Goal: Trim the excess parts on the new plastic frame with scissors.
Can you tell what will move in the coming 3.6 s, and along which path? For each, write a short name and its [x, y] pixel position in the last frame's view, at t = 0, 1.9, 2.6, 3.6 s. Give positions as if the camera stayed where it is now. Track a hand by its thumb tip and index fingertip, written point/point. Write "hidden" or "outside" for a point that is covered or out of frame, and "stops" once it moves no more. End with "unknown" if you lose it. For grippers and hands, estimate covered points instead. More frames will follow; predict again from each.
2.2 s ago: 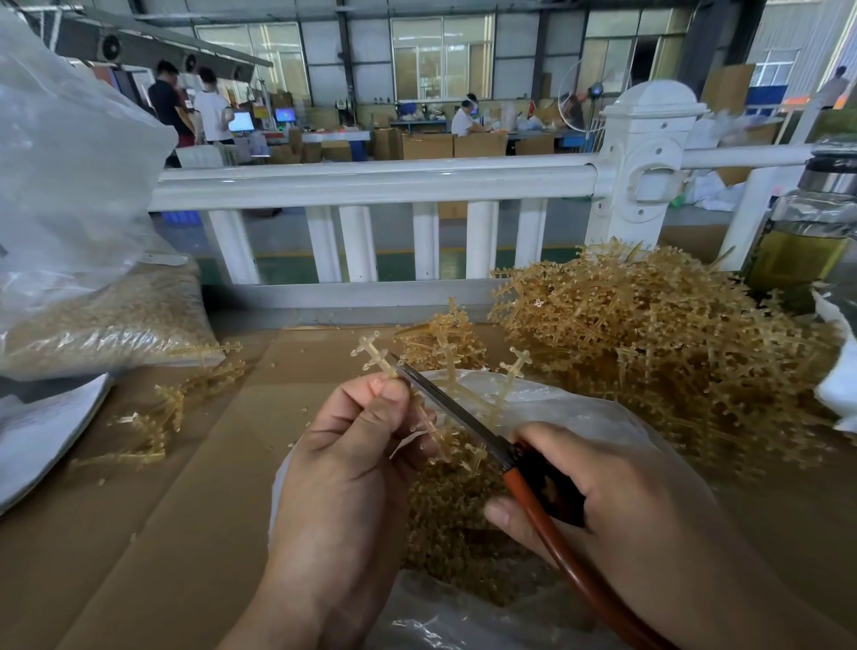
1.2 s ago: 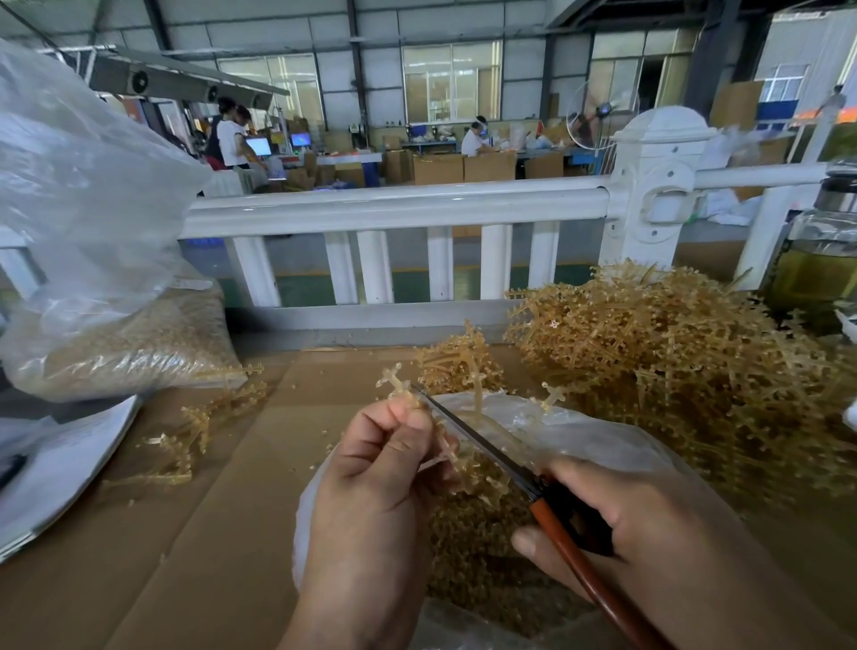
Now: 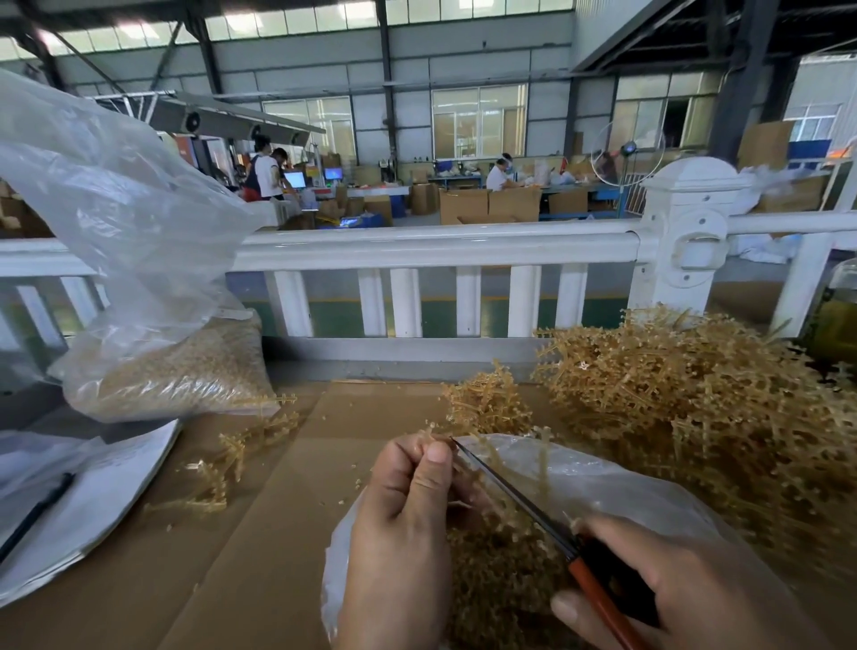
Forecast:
amber branched plastic frame: [498, 489] hidden [502, 506] [508, 509]

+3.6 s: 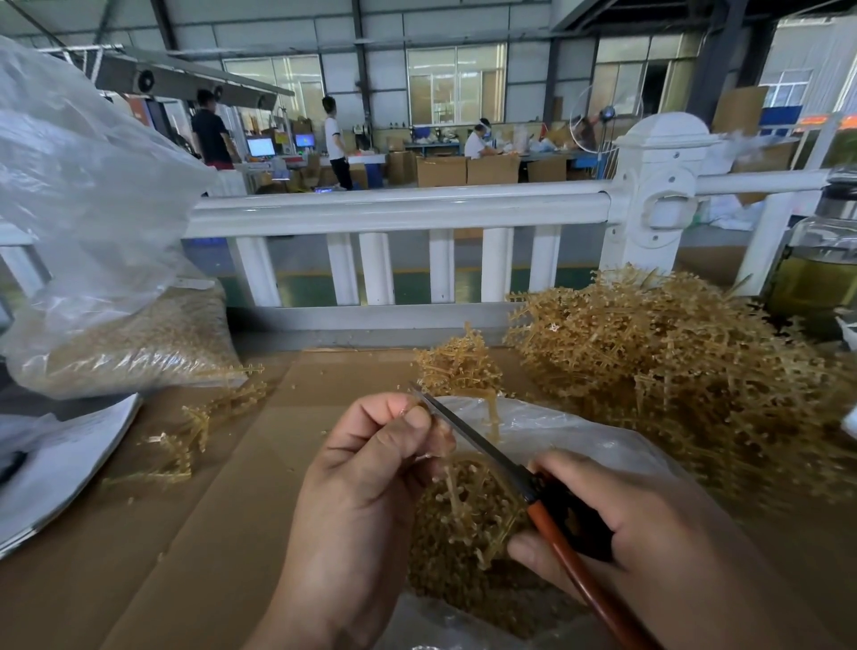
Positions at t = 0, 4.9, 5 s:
amber branched plastic frame: [466, 462] [336, 404] [335, 402]
left hand: [431, 424]/[426, 428] [389, 402]/[383, 409] [387, 398]/[379, 410]

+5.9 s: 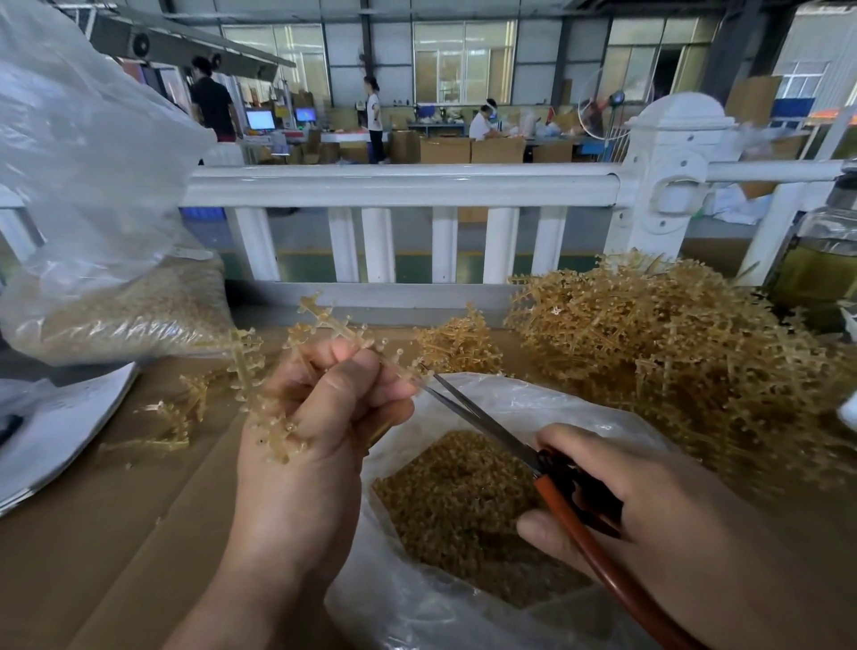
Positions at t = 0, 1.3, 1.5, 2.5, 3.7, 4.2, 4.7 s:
amber branched plastic frame: [321, 365] [339, 366] [341, 366] [338, 364] [341, 364] [352, 368] [353, 368]
left hand: [367, 355]/[365, 369] [390, 370]/[388, 377] [393, 370]/[392, 380] [390, 370]/[388, 375] [388, 372]/[381, 369] [400, 373]/[394, 376] [401, 375]/[395, 378]
right hand: [508, 528]/[513, 434] [544, 544]/[507, 422] [551, 550]/[509, 424] [521, 530]/[511, 451] [519, 532]/[512, 452] [517, 527]/[515, 436] [524, 528]/[522, 449]

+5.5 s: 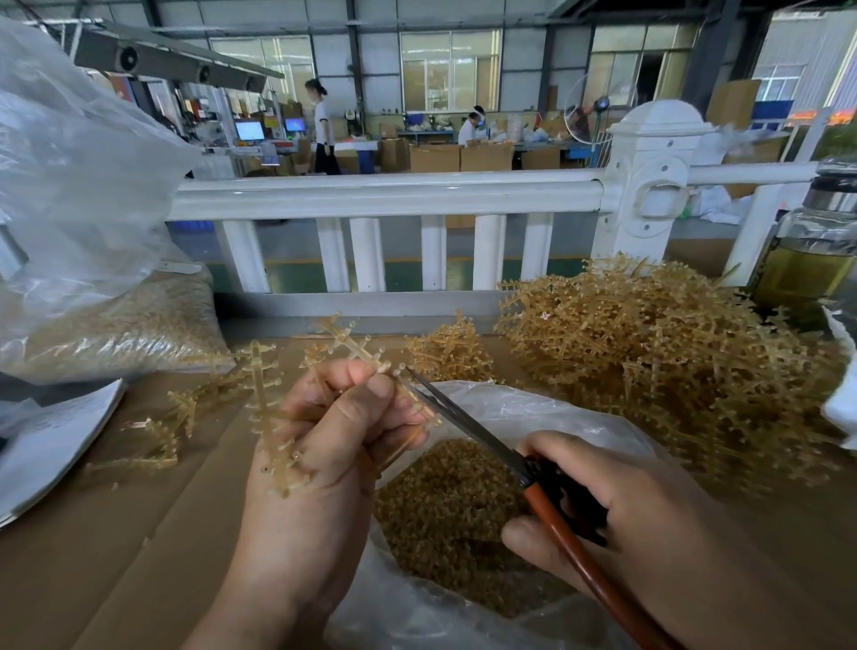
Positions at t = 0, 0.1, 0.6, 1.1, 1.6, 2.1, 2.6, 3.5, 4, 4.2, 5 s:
amber branched plastic frame: [336, 382] [345, 384] [359, 388] [361, 388] [357, 388] [368, 392] [370, 394] [362, 394] [360, 396] [360, 394] [363, 403]
left hand: [385, 388]/[379, 394] [395, 397]/[389, 397] [413, 402]/[402, 396] [425, 410]/[403, 399] [421, 402]/[400, 397] [419, 409]/[411, 404] [422, 410]/[415, 402] [401, 390]/[405, 392] [402, 388]/[408, 394] [397, 381]/[402, 386] [407, 389]/[407, 390]
right hand: [522, 555]/[496, 436] [515, 548]/[498, 440] [503, 537]/[501, 445] [518, 542]/[508, 440] [519, 534]/[501, 453] [523, 530]/[503, 432] [519, 536]/[503, 444] [497, 545]/[477, 442] [494, 542]/[473, 421] [542, 540]/[490, 421] [507, 549]/[487, 446]

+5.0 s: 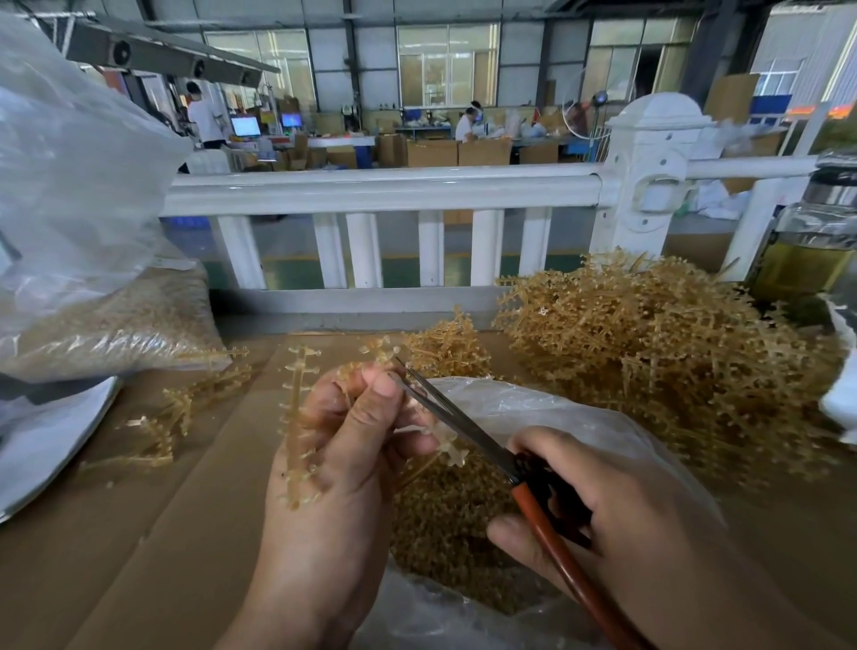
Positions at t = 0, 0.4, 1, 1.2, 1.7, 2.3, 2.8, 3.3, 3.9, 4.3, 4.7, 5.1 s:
amber branched plastic frame: [359, 399] [367, 400] [369, 401] [369, 401] [363, 399] [369, 402] [370, 402] [371, 402] [368, 401] [381, 406] [371, 401] [374, 402]
left hand: [404, 385]/[403, 386] [400, 386]/[409, 394] [403, 387]/[412, 393] [404, 389]/[410, 397] [399, 382]/[408, 397] [404, 387]/[412, 393] [410, 391]/[410, 393] [432, 395]/[413, 392] [406, 387]/[415, 385] [420, 397]/[424, 405] [411, 389]/[418, 395] [411, 391]/[418, 399]
right hand: [505, 548]/[485, 442] [520, 558]/[488, 455] [508, 569]/[477, 465] [472, 565]/[468, 470] [483, 565]/[479, 475] [475, 542]/[479, 458] [502, 559]/[477, 435] [505, 560]/[473, 431] [483, 547]/[483, 451] [496, 541]/[490, 437] [501, 556]/[492, 453] [491, 563]/[479, 467]

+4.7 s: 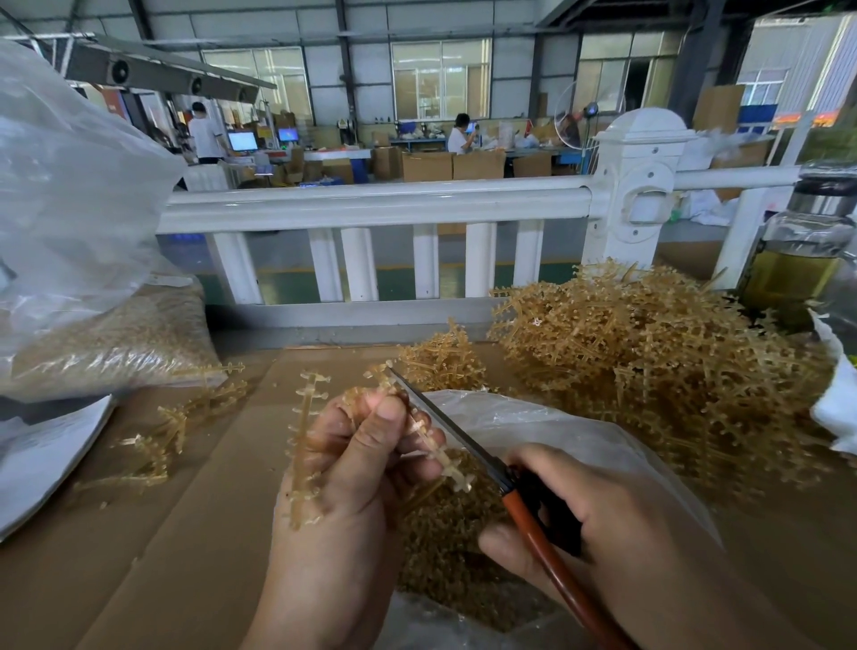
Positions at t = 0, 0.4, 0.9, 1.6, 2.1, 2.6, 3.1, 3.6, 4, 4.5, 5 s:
red-handled scissors: [510, 485] [508, 487] [510, 488] [514, 482] [516, 479] [517, 480] [543, 444] [601, 411] [614, 405] [522, 493] [516, 502]
amber branched plastic frame: [363, 418] [366, 419] [368, 419] [381, 426] [385, 426] [385, 426] [387, 423] [447, 431] [442, 417] [337, 356] [341, 359]
left hand: [402, 406]/[410, 411] [403, 408]/[411, 415] [405, 409]/[413, 420] [424, 412]/[440, 422] [423, 415]/[437, 427] [427, 417]/[434, 431] [429, 410]/[452, 420] [495, 457]/[484, 437] [453, 432]/[445, 411] [355, 373]/[332, 368] [343, 382]/[336, 375]
right hand: [491, 574]/[484, 469] [482, 581]/[471, 483] [474, 584]/[471, 479] [501, 570]/[482, 449] [504, 568]/[485, 454] [503, 568]/[486, 455] [497, 496]/[486, 431] [518, 455]/[540, 400] [545, 444]/[556, 386] [499, 562]/[486, 435] [520, 578]/[482, 454]

